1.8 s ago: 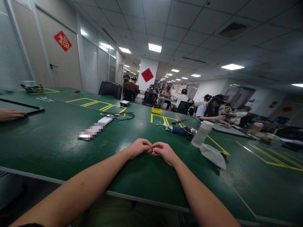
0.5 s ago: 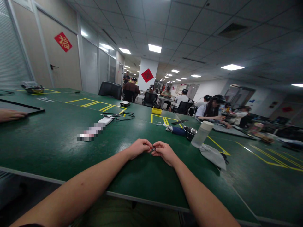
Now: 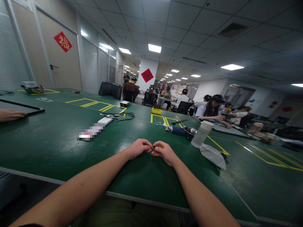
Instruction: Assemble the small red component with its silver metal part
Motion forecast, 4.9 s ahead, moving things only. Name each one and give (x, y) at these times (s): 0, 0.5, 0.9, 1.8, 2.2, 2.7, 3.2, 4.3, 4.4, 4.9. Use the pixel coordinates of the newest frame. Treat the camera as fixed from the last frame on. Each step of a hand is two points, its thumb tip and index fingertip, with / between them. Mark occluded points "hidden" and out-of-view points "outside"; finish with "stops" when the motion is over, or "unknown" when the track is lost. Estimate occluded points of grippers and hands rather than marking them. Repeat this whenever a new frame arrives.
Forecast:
small red and silver component: (153, 149) (153, 149) (152, 149) (153, 148) (153, 148) (155, 147) (155, 145) (154, 145) (156, 146) (195, 150)
right hand: (155, 149)/(155, 146) (154, 150)/(154, 147) (154, 152)/(153, 148) (154, 148)/(156, 146) (153, 149)/(154, 148) (156, 145)/(157, 145) (156, 147)/(155, 142) (155, 149)/(155, 143) (159, 146)/(160, 140) (199, 142)/(197, 144)

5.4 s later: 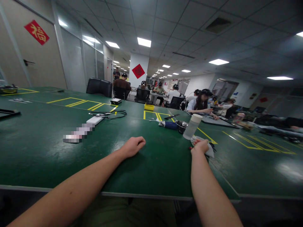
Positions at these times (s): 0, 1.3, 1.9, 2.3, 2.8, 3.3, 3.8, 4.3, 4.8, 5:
small red and silver component: (191, 148) (147, 152) (145, 149) (145, 147) (146, 143) stops
left hand: (145, 143)/(145, 146) (137, 144)/(142, 139) (139, 147)/(144, 147) (140, 146)/(144, 146) (142, 147)/(145, 146) (144, 145)/(146, 142) stops
right hand: (206, 141)/(199, 140) (149, 146)/(150, 145) (148, 151)/(145, 149) (147, 151)/(144, 150) (147, 145)/(146, 141) stops

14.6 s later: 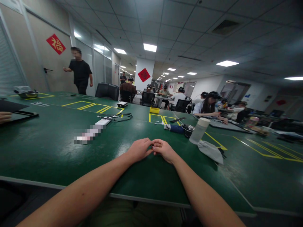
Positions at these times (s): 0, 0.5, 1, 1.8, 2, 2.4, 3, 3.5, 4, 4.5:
small red and silver component: (153, 146) (189, 145) hidden hidden hidden hidden hidden hidden hidden hidden
small red and silver component: hidden hidden hidden hidden hidden (165, 149) (150, 156) (149, 152) (150, 150) (149, 147)
left hand: (152, 150)/(153, 145) (150, 147)/(150, 148) (149, 148)/(150, 150) (149, 148)/(150, 150) (149, 148)/(150, 150) (147, 149)/(148, 149) (148, 157)/(152, 149) (149, 156)/(147, 155) (146, 152)/(149, 153) (146, 150)/(150, 150)
right hand: (153, 149)/(152, 144) (192, 139)/(190, 140) unknown

